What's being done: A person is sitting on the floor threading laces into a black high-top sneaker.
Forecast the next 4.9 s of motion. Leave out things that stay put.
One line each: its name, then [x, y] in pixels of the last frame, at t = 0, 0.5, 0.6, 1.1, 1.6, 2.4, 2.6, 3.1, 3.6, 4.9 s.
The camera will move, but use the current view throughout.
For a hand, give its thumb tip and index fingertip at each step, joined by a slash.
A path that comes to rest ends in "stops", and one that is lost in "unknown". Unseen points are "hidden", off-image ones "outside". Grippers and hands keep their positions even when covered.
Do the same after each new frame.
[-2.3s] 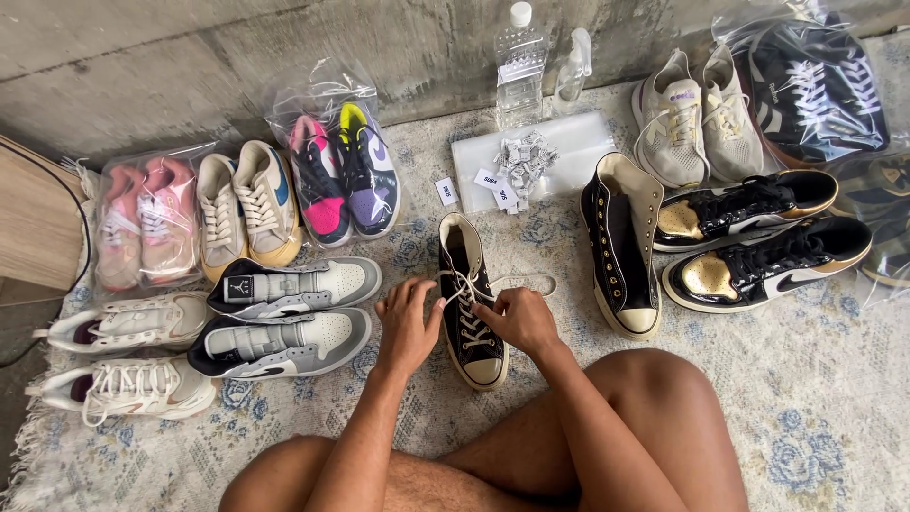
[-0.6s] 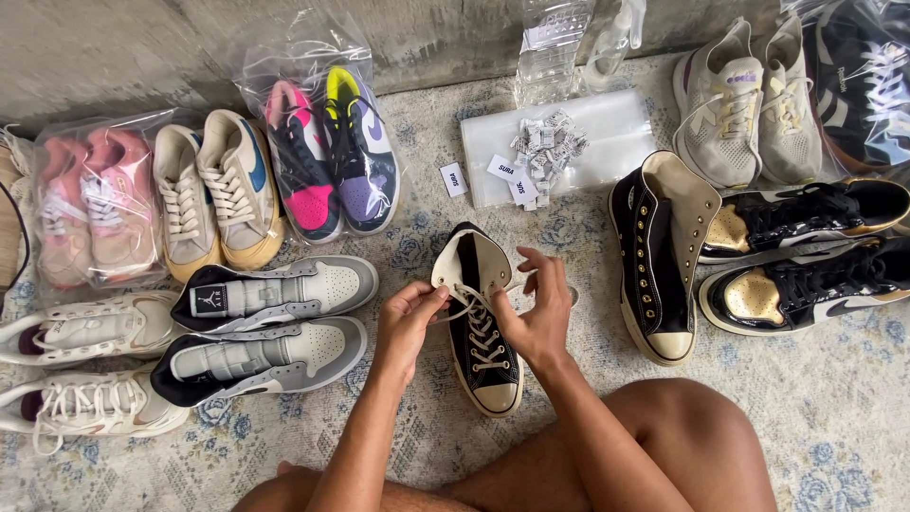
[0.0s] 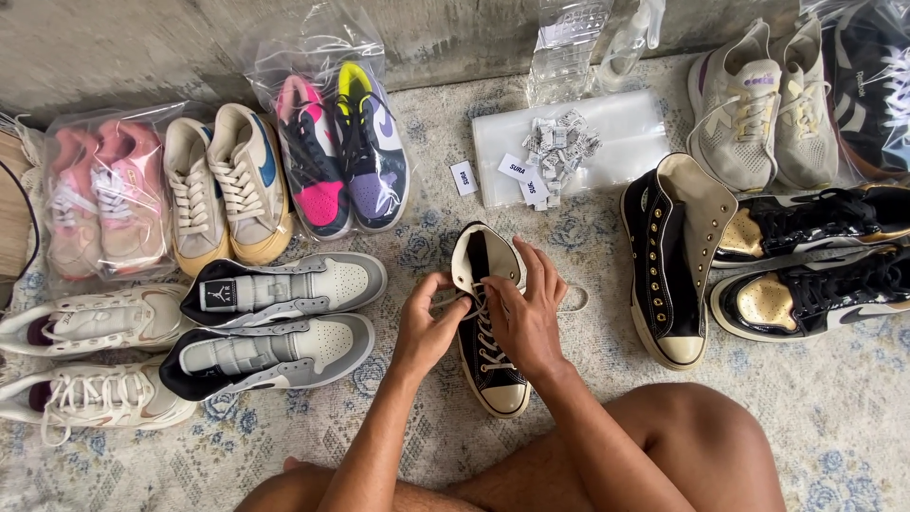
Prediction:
white shoelace: [486, 321] [484, 322] [484, 322] [472, 307] [487, 320] [485, 318] [485, 319] [484, 318] [486, 311] [486, 327]
left hand: [469, 303]/[465, 289] [458, 292]/[463, 296] [457, 293]/[461, 295] [399, 268]/[404, 255] [477, 314]/[459, 306] [466, 297]/[463, 298] [463, 294]/[460, 295] [465, 294]/[458, 297] [465, 294]/[459, 295] [459, 292]/[447, 294]
right hand: [490, 285]/[486, 286] [491, 286]/[493, 289] [491, 286]/[494, 286] [506, 274]/[508, 276] [511, 275]/[507, 266] [497, 284]/[491, 271] [485, 289]/[480, 279] [486, 287]/[485, 288] [513, 300]/[521, 313] [489, 286]/[484, 278]

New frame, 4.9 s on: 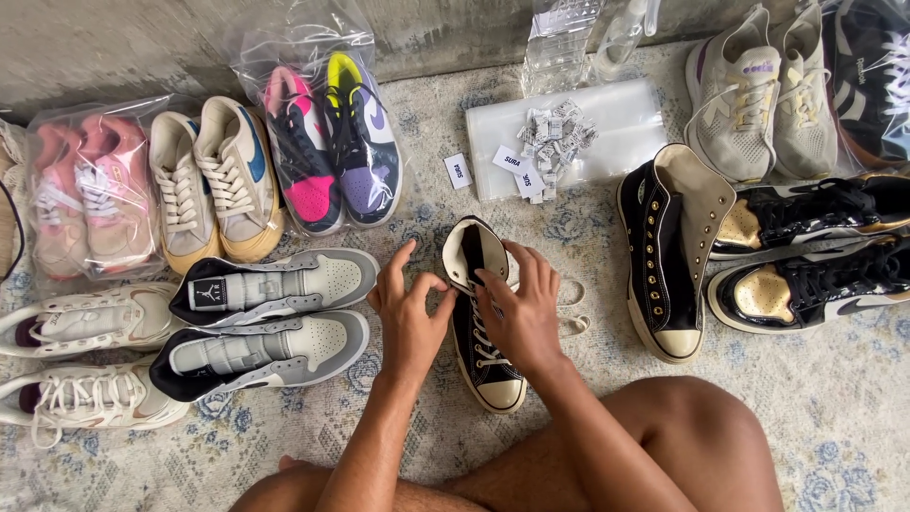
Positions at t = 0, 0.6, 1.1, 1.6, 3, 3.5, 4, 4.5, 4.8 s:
white shoelace: [482, 324] [482, 313] [484, 309] [481, 320] [487, 322] [487, 326] [492, 327] [499, 337] [499, 341]
left hand: [453, 289]/[441, 290] [470, 292]/[451, 287] [458, 285]/[451, 292] [464, 284]/[458, 291] [472, 301]/[466, 285] [479, 303]/[468, 289] [470, 289]/[472, 308] [481, 304]/[481, 316] [483, 339]/[478, 326]
right hand: [485, 282]/[479, 274] [490, 297]/[496, 307] [498, 303]/[512, 316] [481, 287]/[478, 282] [485, 283]/[490, 291] [490, 283]/[494, 289] [492, 282]/[501, 291] [499, 290]/[507, 299] [501, 309]/[508, 311]

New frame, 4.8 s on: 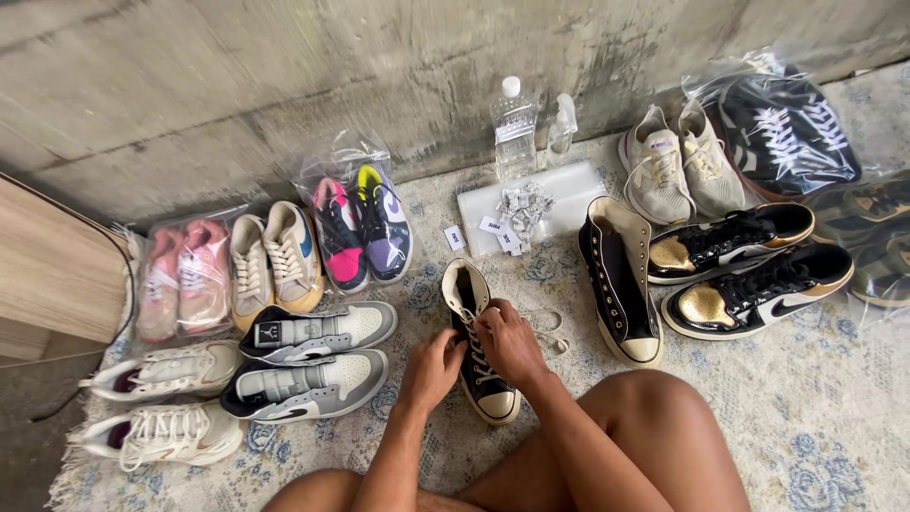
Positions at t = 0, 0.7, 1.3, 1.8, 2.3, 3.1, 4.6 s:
black high-top sneaker: [478, 343] [489, 338] [488, 328] [486, 327] [471, 329] [471, 329] [466, 322]
white shoelace: [476, 348] [491, 371] [492, 363] [488, 353] [462, 386] [458, 354] [463, 349]
left hand: [462, 343]/[459, 337] [472, 397]/[463, 383] [458, 385]/[447, 371] [431, 391]/[424, 382] [438, 387]/[431, 392] [437, 381]/[443, 387] [469, 407]/[460, 415]
right hand: [476, 324]/[483, 328] [490, 348]/[498, 347] [498, 349]/[503, 347] [503, 355]/[507, 355] [482, 340]/[491, 339] [474, 363]/[474, 366] [477, 398]/[483, 400]

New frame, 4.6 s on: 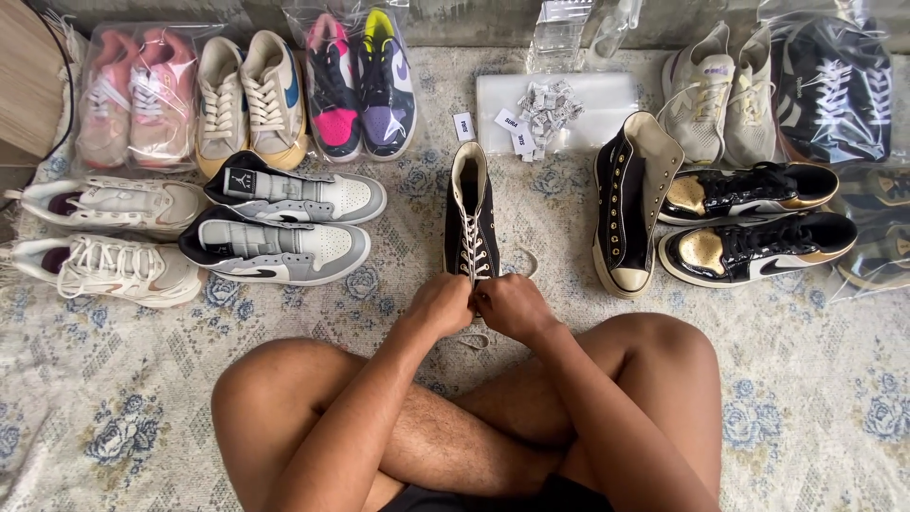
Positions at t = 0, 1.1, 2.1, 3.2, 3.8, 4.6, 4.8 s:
white shoelace: [472, 252] [471, 245] [467, 262] [454, 255] [449, 258] [472, 252] [472, 252]
left hand: [466, 310]/[455, 317] [473, 259]/[463, 263] [412, 267]/[417, 278] [317, 194]/[323, 204] [326, 184]/[330, 194] [441, 245]/[435, 249] [445, 255]/[446, 261]
right hand: [479, 302]/[484, 305] [482, 295]/[497, 306] [491, 258]/[490, 273] [490, 259]/[494, 267] [480, 267]/[488, 276] [480, 287]/[487, 298] [478, 272]/[490, 250]

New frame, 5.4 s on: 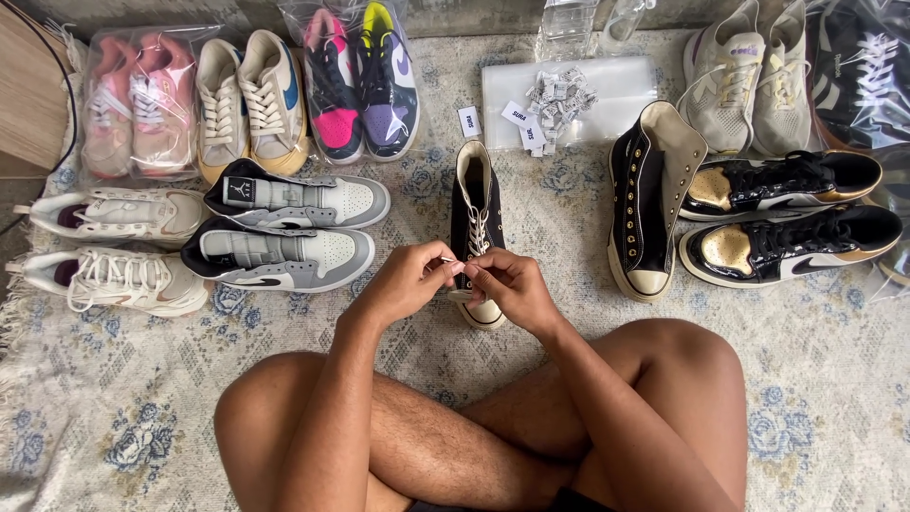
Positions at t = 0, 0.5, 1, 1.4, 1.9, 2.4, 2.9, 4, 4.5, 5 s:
white shoelace: [471, 262] [469, 263] [470, 263] [461, 265] [440, 270] [430, 252] [441, 222] [473, 256] [469, 257] [474, 248]
left hand: [451, 270]/[453, 275] [450, 270]/[452, 266] [450, 262]/[457, 261] [412, 229]/[421, 226] [339, 202]/[344, 191] [214, 191]/[206, 180] [243, 126]/[236, 108] [462, 241]/[476, 240] [438, 270]/[445, 276] [470, 286]/[477, 288]
right hand: [474, 267]/[466, 265] [468, 275]/[466, 275] [467, 273]/[461, 278] [467, 278]/[460, 285] [461, 294]/[455, 297] [463, 268]/[462, 261] [480, 248]/[480, 246] [472, 249]/[470, 244] [471, 264]/[460, 253] [473, 259]/[477, 254]

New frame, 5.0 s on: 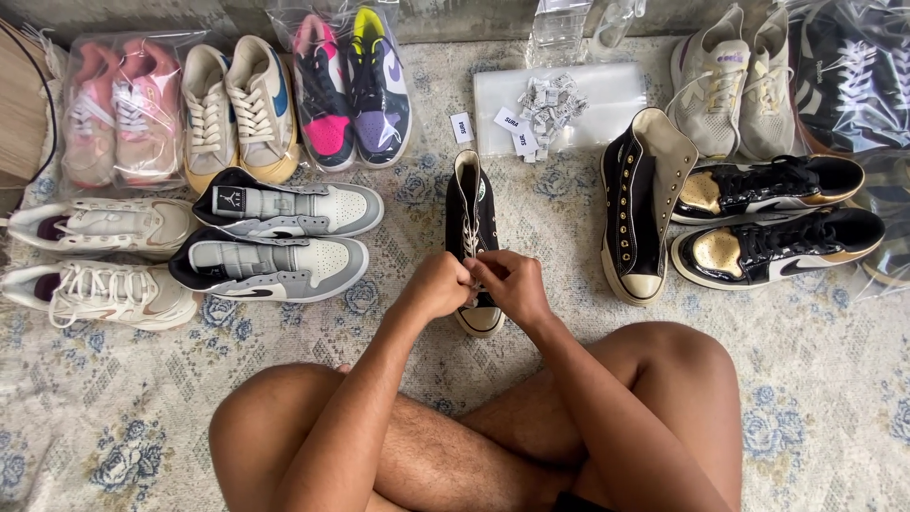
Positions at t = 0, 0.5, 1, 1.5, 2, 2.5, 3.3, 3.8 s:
white shoelace: [471, 256] [474, 260] [467, 270] [474, 273] [476, 272] [475, 259] [474, 261] [472, 274]
left hand: [467, 293]/[474, 295] [467, 311]/[473, 313] [461, 246]/[464, 240] [472, 261]/[480, 254] [468, 247]/[471, 239] [472, 248]/[468, 247] [464, 282]/[467, 283] [451, 306]/[447, 312]
right hand: [470, 267]/[474, 262] [478, 272]/[474, 270] [476, 287]/[480, 296] [494, 270]/[486, 231] [487, 272]/[484, 280] [483, 266]/[483, 261] [477, 282]/[480, 281] [482, 289]/[483, 299]

